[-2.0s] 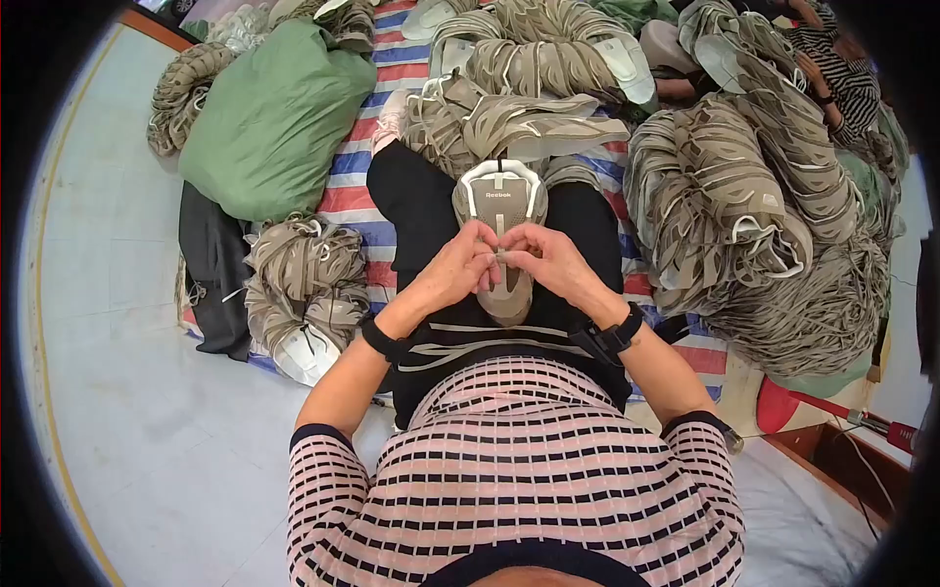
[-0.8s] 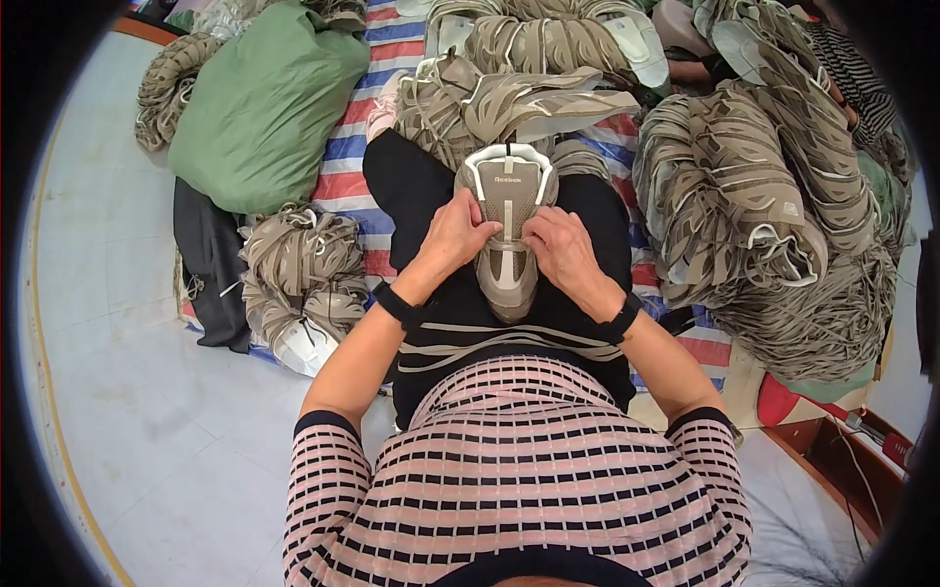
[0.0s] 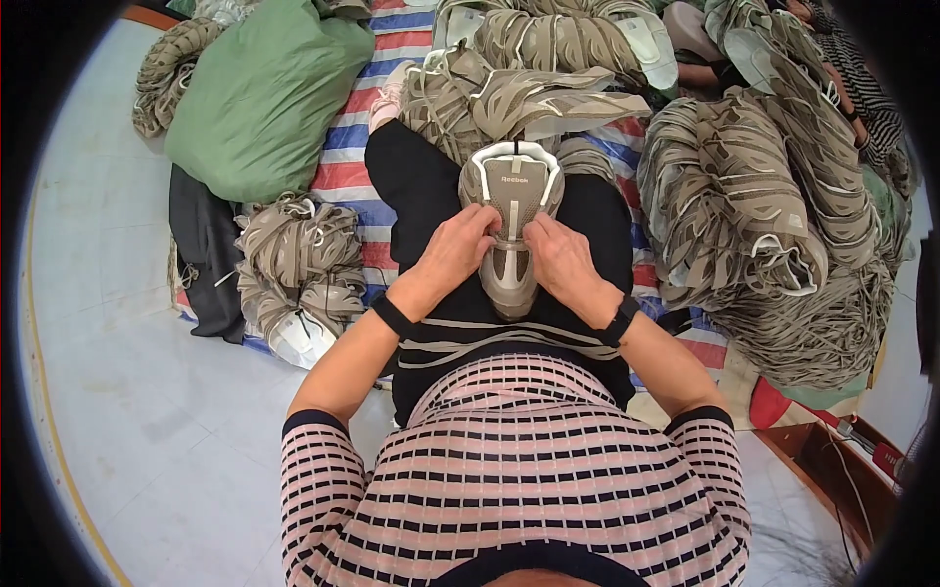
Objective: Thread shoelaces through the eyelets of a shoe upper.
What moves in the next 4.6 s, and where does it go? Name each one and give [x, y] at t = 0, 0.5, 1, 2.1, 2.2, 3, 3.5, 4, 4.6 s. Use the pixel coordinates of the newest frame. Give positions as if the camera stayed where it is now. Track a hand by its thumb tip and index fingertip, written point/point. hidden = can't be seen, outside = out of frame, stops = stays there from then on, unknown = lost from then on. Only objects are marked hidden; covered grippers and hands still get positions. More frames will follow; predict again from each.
flat taupe shoelace: [510, 245] [505, 247] [514, 244] [526, 228] [524, 238] [505, 239] [505, 228] [550, 283] [525, 263]
left hand: [490, 240]/[496, 224] [497, 244]/[495, 233] [494, 249]/[499, 237] [504, 213]/[506, 202] [509, 237]/[509, 224] [339, 195]/[333, 193] [186, 224]/[179, 230] [202, 169]/[201, 179] [279, 66]/[288, 42]
right hand: [533, 243]/[531, 241] [519, 252]/[520, 244] [526, 241]/[525, 237] [541, 220]/[541, 219] [539, 227]/[538, 225] [533, 250]/[532, 239] [777, 214]/[766, 216] unknown

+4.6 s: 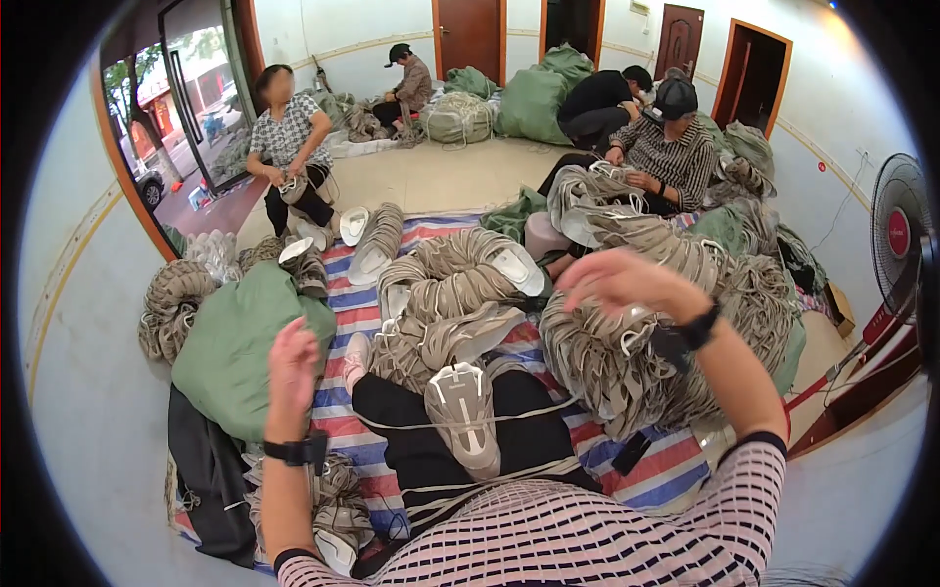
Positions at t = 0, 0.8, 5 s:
left hand: [301, 335]/[300, 319] [413, 316]/[419, 320] [267, 418]/[270, 423]
right hand: [591, 294]/[568, 288] [442, 289]/[428, 292] [818, 271]/[815, 259]

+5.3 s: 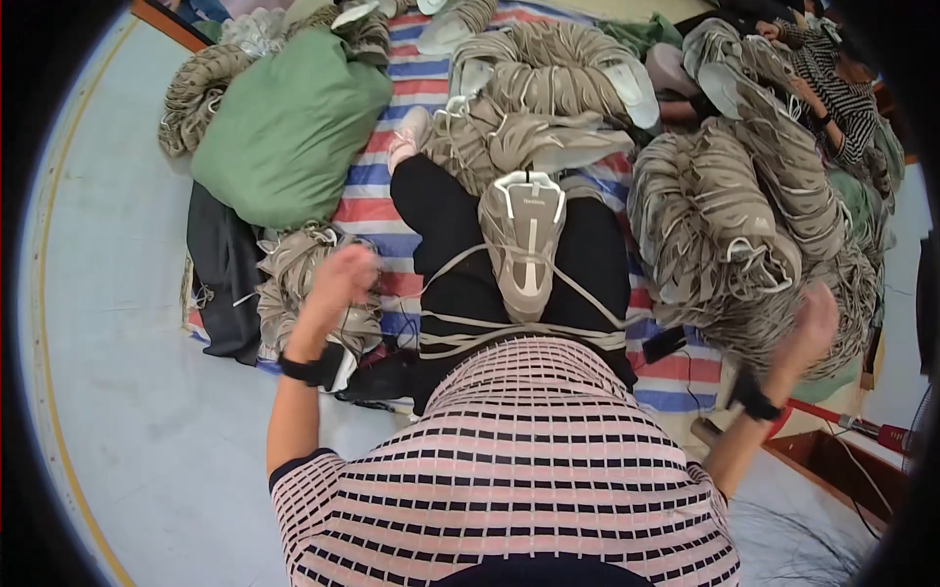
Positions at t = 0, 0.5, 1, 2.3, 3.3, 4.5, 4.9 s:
flat taupe shoelace: [524, 257] [495, 276] [491, 285] [516, 268] [513, 268] [511, 263] [517, 268]
left hand: [368, 254]/[374, 258] [435, 297]/[446, 289] [385, 303]/[395, 297] [500, 266]/[500, 266] [510, 269]/[507, 247] [501, 266]/[499, 252] [510, 274]/[506, 263]
right hand: [807, 298]/[804, 286] [521, 319]/[507, 292] [546, 311]/[547, 324] [530, 262]/[525, 261] [530, 270]/[527, 268] [529, 259]/[520, 254] [524, 264]/[524, 263]

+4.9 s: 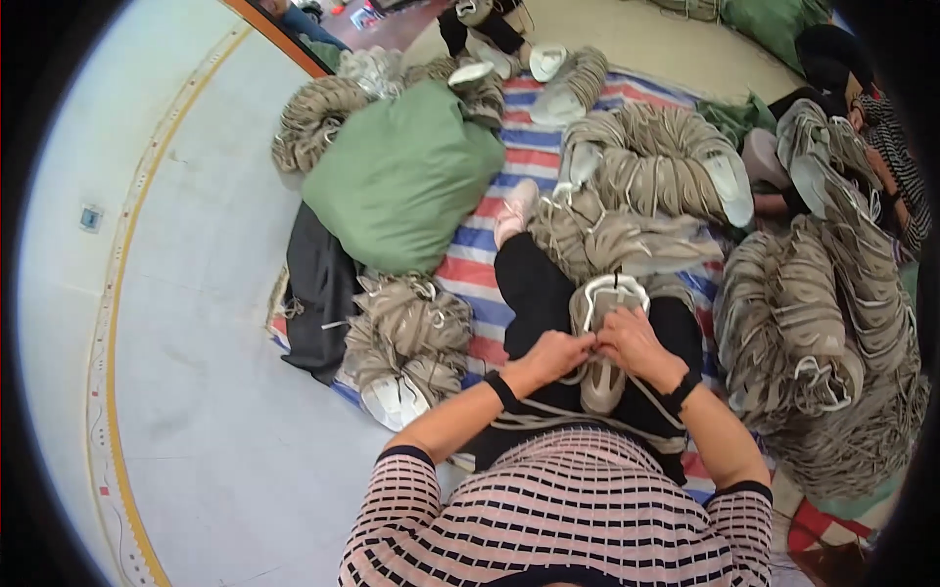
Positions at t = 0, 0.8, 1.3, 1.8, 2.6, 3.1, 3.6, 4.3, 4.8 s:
left hand: [588, 355]/[587, 345] [578, 358]/[592, 356] [576, 352]/[573, 351] [577, 365]/[573, 361] [576, 367]/[573, 362] [577, 362]/[586, 348] [616, 338]/[613, 323] [391, 249]/[394, 254] [513, 313]/[503, 309]
right hand: [603, 350]/[604, 349] [727, 247]/[726, 239] [841, 194]/[844, 186] [620, 349]/[624, 337] [628, 336]/[625, 327] [718, 235]/[715, 227] [643, 355]/[629, 375] [803, 534]/[810, 524] [783, 472]/[790, 459]

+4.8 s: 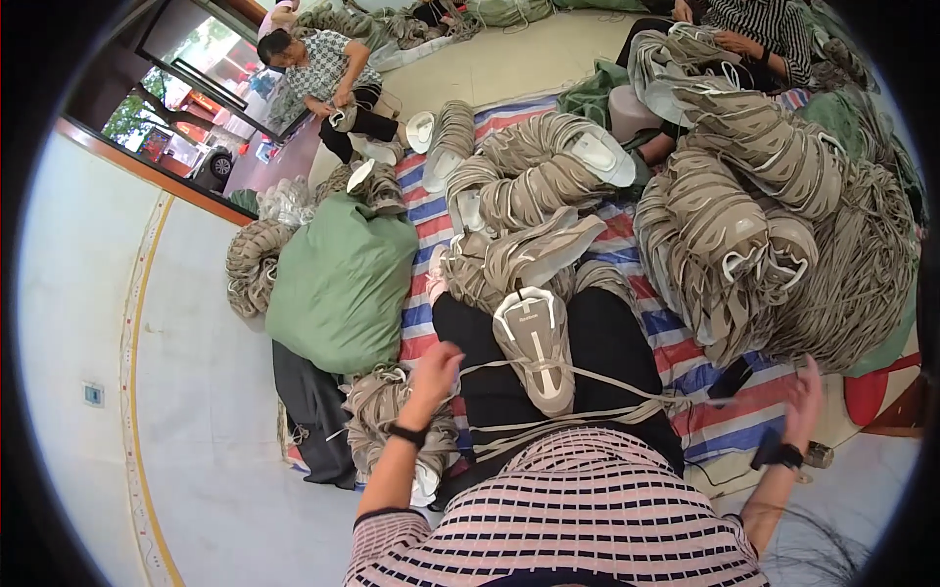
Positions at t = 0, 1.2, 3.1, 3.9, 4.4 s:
left hand: [462, 357]/[454, 357] [542, 357]/[547, 346] [551, 347]/[551, 344] [353, 288]/[351, 274] [543, 353]/[543, 341]
right hand: [806, 373]/[807, 356] [568, 353]/[572, 351] [567, 354]/[561, 342] [592, 351]/[574, 344] [576, 360]/[575, 354]

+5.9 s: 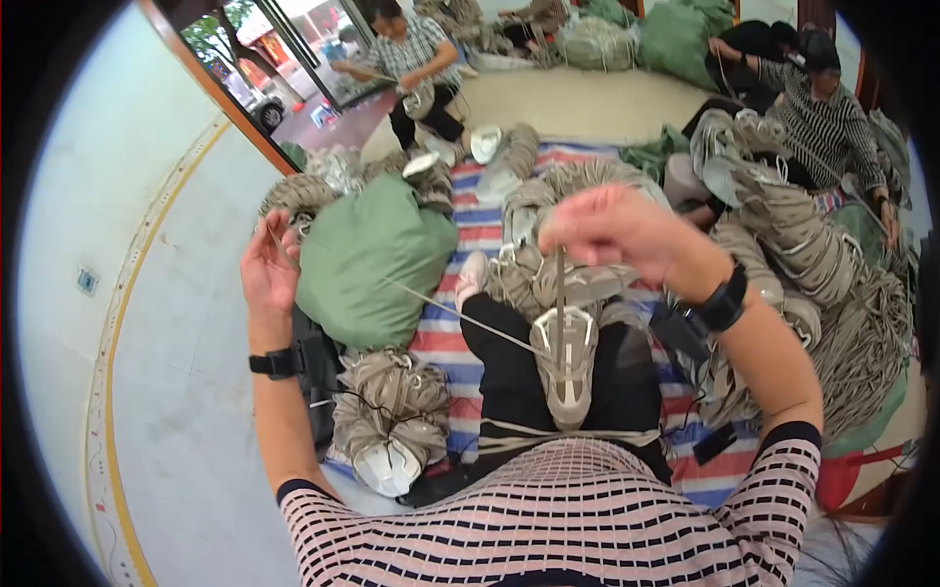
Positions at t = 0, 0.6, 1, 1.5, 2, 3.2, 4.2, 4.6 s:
flat taupe shoelace: [566, 367] [544, 366] [543, 363] [530, 363] [559, 375] [551, 379] [562, 369] [565, 366]
left hand: [258, 222]/[274, 212] outside unknown

